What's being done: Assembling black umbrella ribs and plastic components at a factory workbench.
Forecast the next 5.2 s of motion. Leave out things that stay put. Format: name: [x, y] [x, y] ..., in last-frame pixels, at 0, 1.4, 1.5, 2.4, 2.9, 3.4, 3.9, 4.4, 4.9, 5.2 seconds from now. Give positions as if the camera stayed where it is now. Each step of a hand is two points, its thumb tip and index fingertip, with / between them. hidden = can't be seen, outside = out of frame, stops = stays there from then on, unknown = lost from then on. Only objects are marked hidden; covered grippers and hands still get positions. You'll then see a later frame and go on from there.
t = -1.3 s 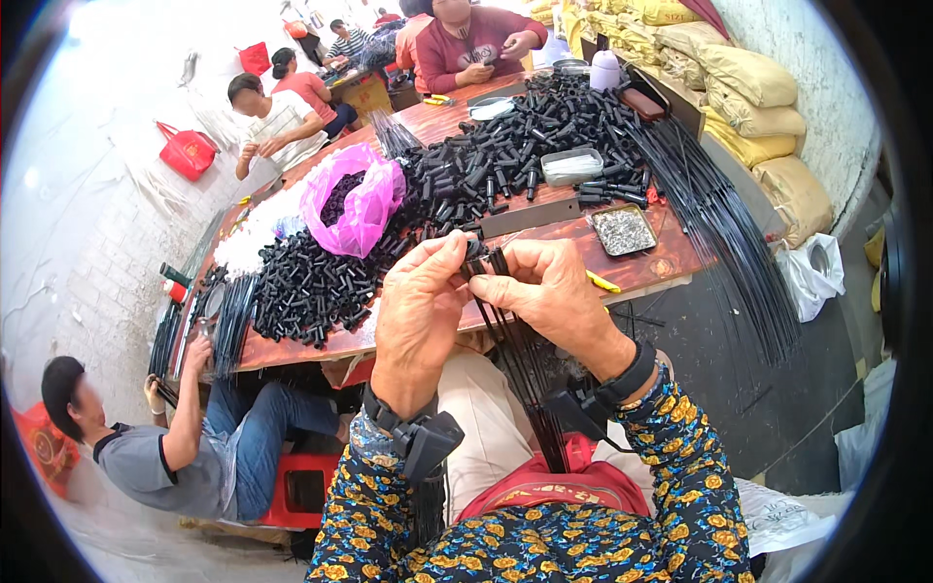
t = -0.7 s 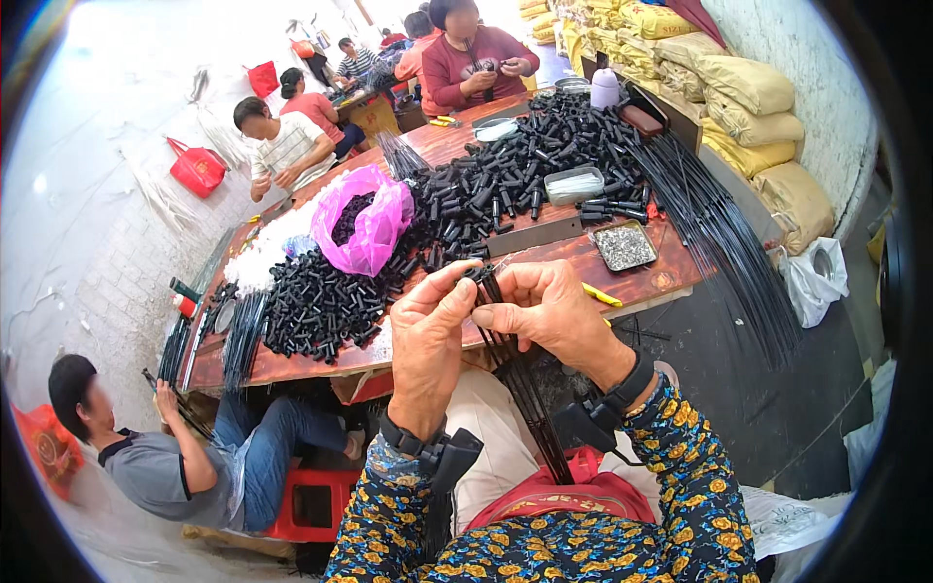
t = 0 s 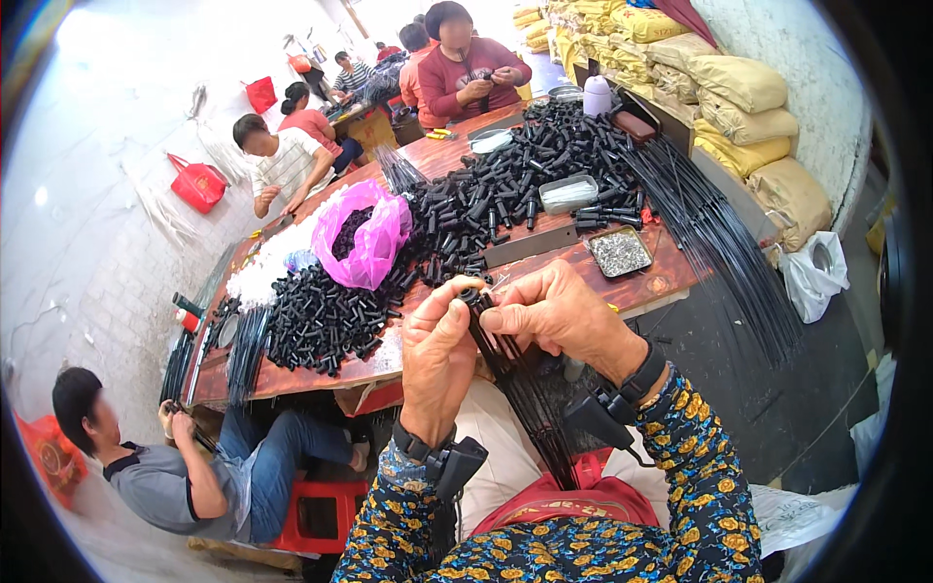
black umbrella rib bundle with plastic runner: [518, 386] [514, 405] [513, 398] [529, 375] [535, 378] [514, 361] [521, 367] [517, 403] [518, 400] [509, 377]
left hand: [455, 305]/[476, 285] [466, 334]/[491, 308] [471, 319]/[489, 294] [495, 282]/[496, 277] [514, 298]/[519, 264] [491, 268]/[498, 247] [524, 335]/[517, 303] [488, 388]/[533, 397] [492, 391]/[532, 397] [490, 357]/[528, 365]
right hand: [487, 313]/[497, 327] [488, 352]/[497, 361] [476, 337]/[488, 346] [509, 293]/[509, 304] [525, 305]/[517, 316] [518, 305]/[490, 317] [518, 390]/[514, 384] [556, 408]/[546, 359] [535, 386]/[541, 398] [535, 359]/[537, 359]

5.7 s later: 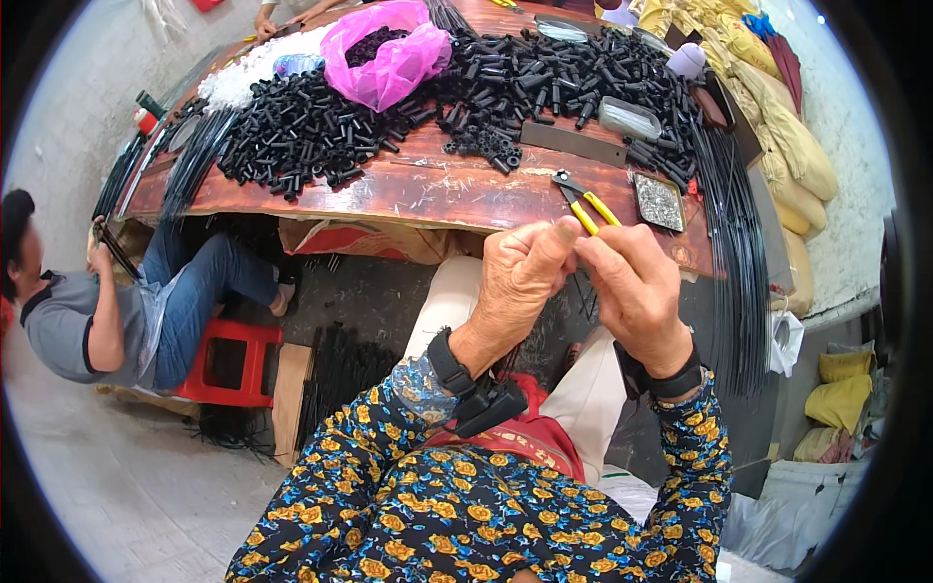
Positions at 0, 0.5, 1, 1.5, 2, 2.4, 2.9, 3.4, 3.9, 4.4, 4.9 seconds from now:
black umbrella rib bundle with plastic runner: [567, 273] [572, 282] [579, 288] [535, 278] [500, 293] [495, 294] [505, 312] [505, 316] [503, 319] [521, 327] [526, 325]
yellow-handled end-cutting pliers: [585, 207] [585, 207] [585, 207] [585, 207] [585, 207] [577, 226] [552, 281] [550, 280] [568, 334] [589, 332] [597, 327]
left hand: [566, 219]/[573, 266] [574, 217]/[576, 233] [571, 220]/[573, 222] [525, 233]/[559, 238] [481, 287]/[514, 303] [458, 249]/[499, 274] [465, 240]/[526, 241] [475, 248]/[526, 245] [529, 335]/[530, 264] [550, 355]/[553, 296] [555, 351]/[565, 291]
right hand: [595, 264]/[592, 246] [568, 300]/[606, 223] [610, 261]/[633, 196] [563, 275]/[563, 256] [558, 272]/[565, 249] [587, 246]/[590, 229] [568, 302]/[561, 240] [571, 304]/[560, 240] [574, 389]/[548, 350] [588, 365]/[578, 330] [602, 361]/[599, 311]

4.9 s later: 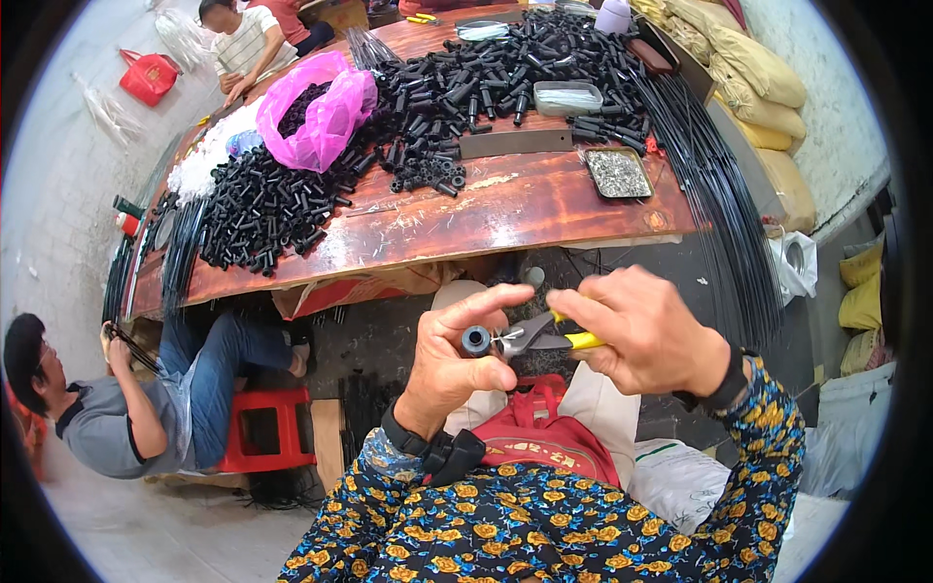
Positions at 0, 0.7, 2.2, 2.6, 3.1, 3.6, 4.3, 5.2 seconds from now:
black umbrella rib bundle with plastic runner: [485, 348] [489, 347] [498, 328] [498, 304] [505, 305] [508, 312] [514, 317] [503, 350]
yellow-handled end-cutting pliers: [561, 331] [564, 340] [633, 166] [597, 157] [593, 154] [588, 160] [653, 179] [614, 262]
left hand: [517, 368]/[521, 303] [520, 365]/[525, 314] [426, 281]/[500, 304] [450, 297]/[502, 299] [448, 292]/[501, 298] [452, 284]/[504, 286] [482, 290]/[534, 264] [519, 314]/[507, 271]
right hand: [579, 361]/[561, 313] [587, 374]/[580, 316] [642, 188]/[636, 178] [613, 171]/[610, 159] [606, 168]/[607, 161] [599, 172]/[598, 167] [611, 203]/[604, 184] [539, 309]/[538, 276]

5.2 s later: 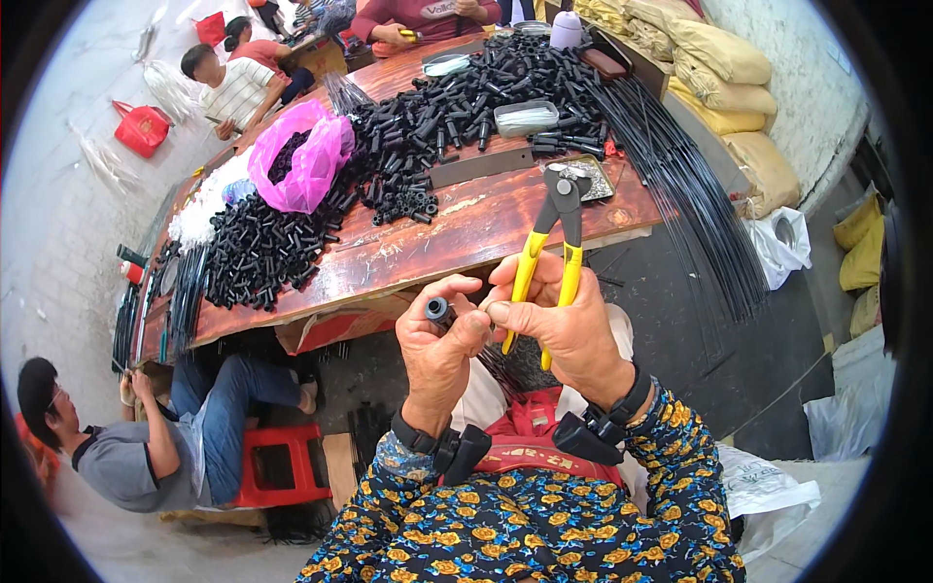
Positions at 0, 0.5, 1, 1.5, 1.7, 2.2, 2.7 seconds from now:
black umbrella rib bundle with plastic runner: [474, 350] [471, 318] [477, 322] [478, 324] [484, 327] [473, 342] [447, 360]
yellow-handled end-cutting pliers: [553, 254] [514, 255] [534, 267] [548, 268] [540, 291] [519, 266] [508, 315]
left hand: [482, 315]/[470, 280] [451, 304]/[487, 260] [424, 290]/[484, 257] [425, 290]/[490, 259] [440, 289]/[497, 261] [444, 297]/[487, 266] [392, 296]/[473, 293]
right hand: [496, 307]/[494, 279] [500, 304]/[491, 286] [491, 297]/[484, 273] [495, 301]/[490, 284] [502, 312]/[493, 288] [499, 321]/[495, 300] [538, 322]/[533, 299]

